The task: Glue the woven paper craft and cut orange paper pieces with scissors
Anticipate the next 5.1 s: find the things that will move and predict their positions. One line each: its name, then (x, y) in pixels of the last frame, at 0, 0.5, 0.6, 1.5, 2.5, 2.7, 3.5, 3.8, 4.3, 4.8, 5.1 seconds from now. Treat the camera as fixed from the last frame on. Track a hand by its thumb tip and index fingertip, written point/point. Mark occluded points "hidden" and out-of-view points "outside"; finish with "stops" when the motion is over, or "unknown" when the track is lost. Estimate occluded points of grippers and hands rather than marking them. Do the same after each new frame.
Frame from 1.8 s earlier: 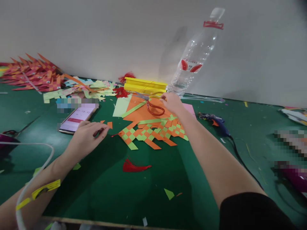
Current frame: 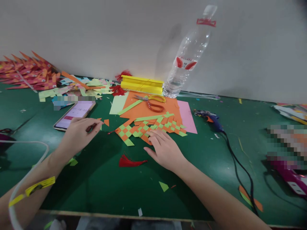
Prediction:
orange and green woven paper craft: (148, 129) (148, 129) (148, 129) (142, 132) (129, 131) (128, 131) (130, 133) stops
long light green paper strip: (151, 118) (151, 118) (151, 118) (151, 118) (151, 118) (151, 118) (146, 119) (149, 117) (152, 118) (142, 115) (143, 112)
left hand: (100, 125)/(100, 126) (100, 124)/(100, 125) (100, 125)/(100, 126) (100, 124)/(100, 125) (95, 121)/(98, 122) (95, 122)/(97, 123) (103, 127)/(105, 129) (103, 128)/(105, 129) (103, 130)/(105, 131) stops
right hand: (145, 147)/(147, 141) (144, 150)/(147, 142) (143, 151)/(147, 142) (136, 159)/(141, 146) (109, 161)/(121, 142) (108, 157)/(118, 142) (163, 122)/(161, 117) (166, 121)/(165, 116) (173, 121)/(170, 117) (151, 119)/(151, 115) (160, 115)/(157, 109)

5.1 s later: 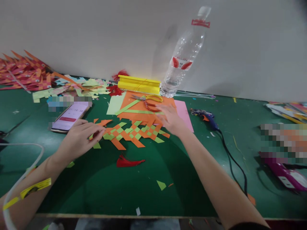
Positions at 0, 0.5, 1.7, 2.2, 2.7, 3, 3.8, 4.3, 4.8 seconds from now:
blue hot glue gun: (208, 117) (208, 117) (196, 116) (200, 113) (197, 113) (196, 113) (182, 116) (182, 116) (180, 117)
small orange paper piece: (165, 134) (165, 134) (165, 134) (165, 134) (164, 133) (165, 134) (170, 144) stops
left hand: (102, 132)/(103, 133) (104, 134)/(105, 134) (124, 161)/(128, 160) (169, 175)/(170, 159) (177, 165)/(169, 143) (177, 164)/(169, 143) (152, 175)/(151, 165) (148, 169)/(147, 169) (148, 173)/(146, 174)
right hand: (157, 114)/(154, 108) (221, 113)/(221, 114) (200, 123)/(201, 117) (203, 121)/(206, 115) (201, 121)/(203, 114) (200, 121)/(202, 114) (186, 125)/(188, 114) (188, 125)/(186, 115) (188, 125)/(185, 115)

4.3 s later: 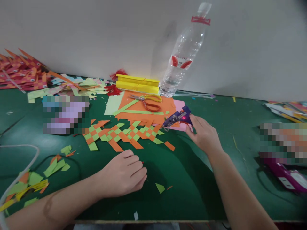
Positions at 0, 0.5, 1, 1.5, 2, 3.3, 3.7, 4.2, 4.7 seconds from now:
left hand: (146, 172)/(146, 172) (146, 176)/(144, 177) (147, 179)/(144, 178) (147, 176)/(143, 177) (147, 178)/(144, 178) (147, 179)/(143, 180) (147, 180)/(143, 181) stops

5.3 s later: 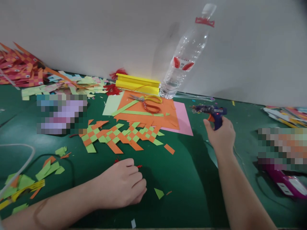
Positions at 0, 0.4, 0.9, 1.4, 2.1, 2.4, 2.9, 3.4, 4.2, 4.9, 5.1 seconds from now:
red tassel: (140, 166) (140, 166) (140, 166) (123, 169) (152, 149) (153, 150) (149, 154) (147, 161) (159, 152) (169, 131) (169, 131)
blue hot glue gun: (213, 112) (206, 117) (204, 120) stops
left hand: (146, 184)/(137, 187) (146, 186)/(138, 189) (148, 207)/(141, 204) (147, 211)/(144, 205) (141, 162)/(140, 160) (141, 160)/(141, 158) (140, 157)/(139, 159) (144, 163)/(140, 166) (137, 154)/(135, 161) (138, 158)/(138, 162) (139, 158)/(142, 155)
right hand: (205, 120)/(220, 116) (200, 122)/(212, 120) (192, 124)/(194, 116) (136, 170)/(135, 171) (152, 153)/(153, 157) (149, 160)/(147, 159) (155, 157)/(150, 145) (145, 168)/(138, 154) (159, 150)/(156, 150) (170, 130)/(168, 132) (171, 130)/(168, 132)

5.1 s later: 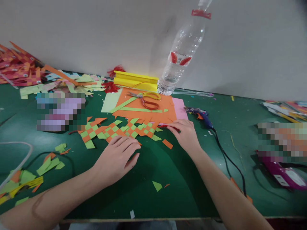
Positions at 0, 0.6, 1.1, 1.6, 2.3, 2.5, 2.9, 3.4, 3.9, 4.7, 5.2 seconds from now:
blue hot glue gun: (202, 115) (202, 115) (202, 115) (202, 115) (202, 115) (202, 115) (202, 115) (200, 114) (203, 111) (176, 112) (174, 113)
left hand: (137, 153)/(140, 150) (137, 154)/(140, 153) (138, 155)/(140, 155) (138, 155)/(140, 157) (139, 155)/(139, 157) (138, 156)/(139, 158) (139, 155)/(140, 158) (139, 157)/(140, 160) stops
right hand: (169, 126)/(167, 127) (168, 125)/(166, 127) (167, 126)/(167, 124) (167, 126)/(166, 128) (167, 125)/(165, 127) (167, 125)/(165, 127) (168, 124)/(167, 125) (201, 117)/(208, 116) (200, 118)/(208, 114) (187, 122)/(183, 108) (186, 122)/(180, 111)

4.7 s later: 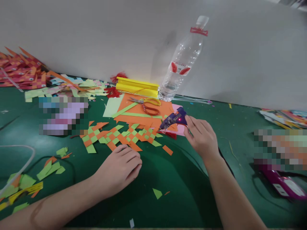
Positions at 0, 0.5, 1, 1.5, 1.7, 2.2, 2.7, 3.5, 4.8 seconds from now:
blue hot glue gun: (177, 119) (174, 120) (182, 115) (131, 126) (135, 121) (131, 125) (131, 126) (135, 128) (133, 131)
translucent glue stick: hidden hidden hidden hidden hidden hidden (186, 98) (195, 98) (199, 135)
left hand: (141, 162)/(141, 167) (141, 163)/(141, 168) (140, 162)/(142, 164) (136, 151)/(136, 152) (136, 147)/(135, 142) (138, 150)/(138, 150) (140, 152)/(138, 153) (141, 154)/(142, 154) (141, 156)/(140, 154)
right hand: (186, 129)/(183, 116) (186, 129)/(180, 118) (174, 126)/(185, 116) (136, 142)/(134, 131) (134, 137)/(135, 129) (142, 137)/(145, 133) (190, 99)/(184, 98) (182, 99)/(178, 97) (157, 132)/(148, 128)

